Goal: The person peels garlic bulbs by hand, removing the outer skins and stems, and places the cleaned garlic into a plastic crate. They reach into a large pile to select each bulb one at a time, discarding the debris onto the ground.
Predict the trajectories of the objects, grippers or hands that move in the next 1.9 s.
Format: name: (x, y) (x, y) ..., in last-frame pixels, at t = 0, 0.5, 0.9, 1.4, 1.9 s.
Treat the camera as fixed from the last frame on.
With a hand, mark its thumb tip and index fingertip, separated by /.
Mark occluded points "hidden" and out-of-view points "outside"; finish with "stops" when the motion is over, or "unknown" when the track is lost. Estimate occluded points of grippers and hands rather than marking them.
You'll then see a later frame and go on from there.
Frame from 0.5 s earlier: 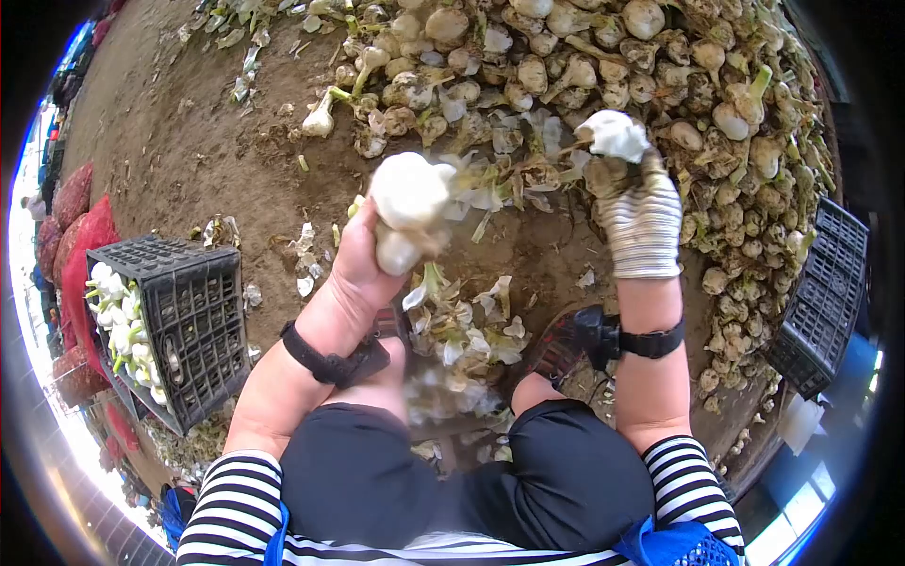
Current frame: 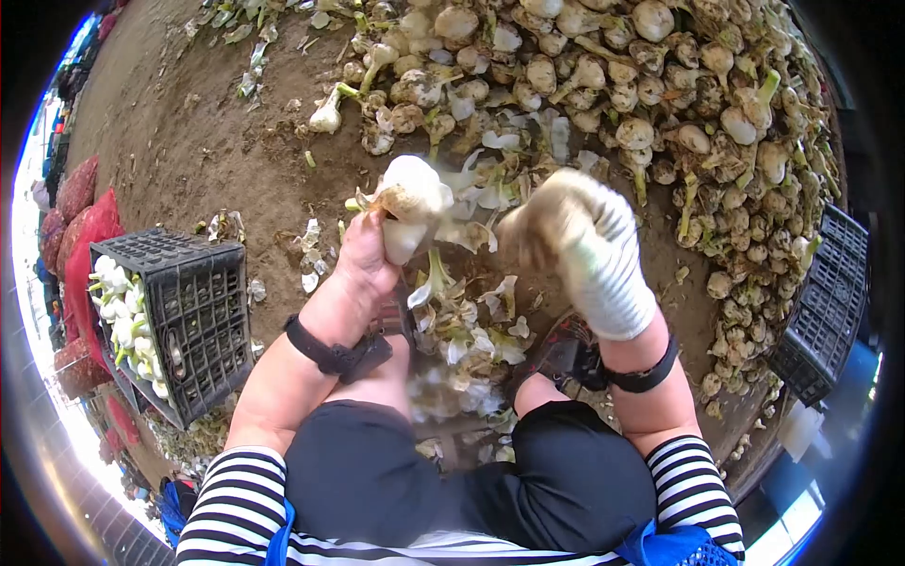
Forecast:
pair of white garlic bulbs: (410, 204) (395, 203) (422, 216) (115, 298) hidden
piece of garlic skin: hidden (540, 162) (539, 124) hidden hidden
left hand: (387, 190)/(414, 182) (375, 183)/(401, 186) (407, 186)/(443, 187) (115, 312)/(108, 305) (243, 238)/(221, 186)
right hand: (536, 212)/(517, 213) (535, 179)/(515, 149) (540, 130)/(528, 121) (607, 205)/(610, 184) (621, 197)/(631, 181)

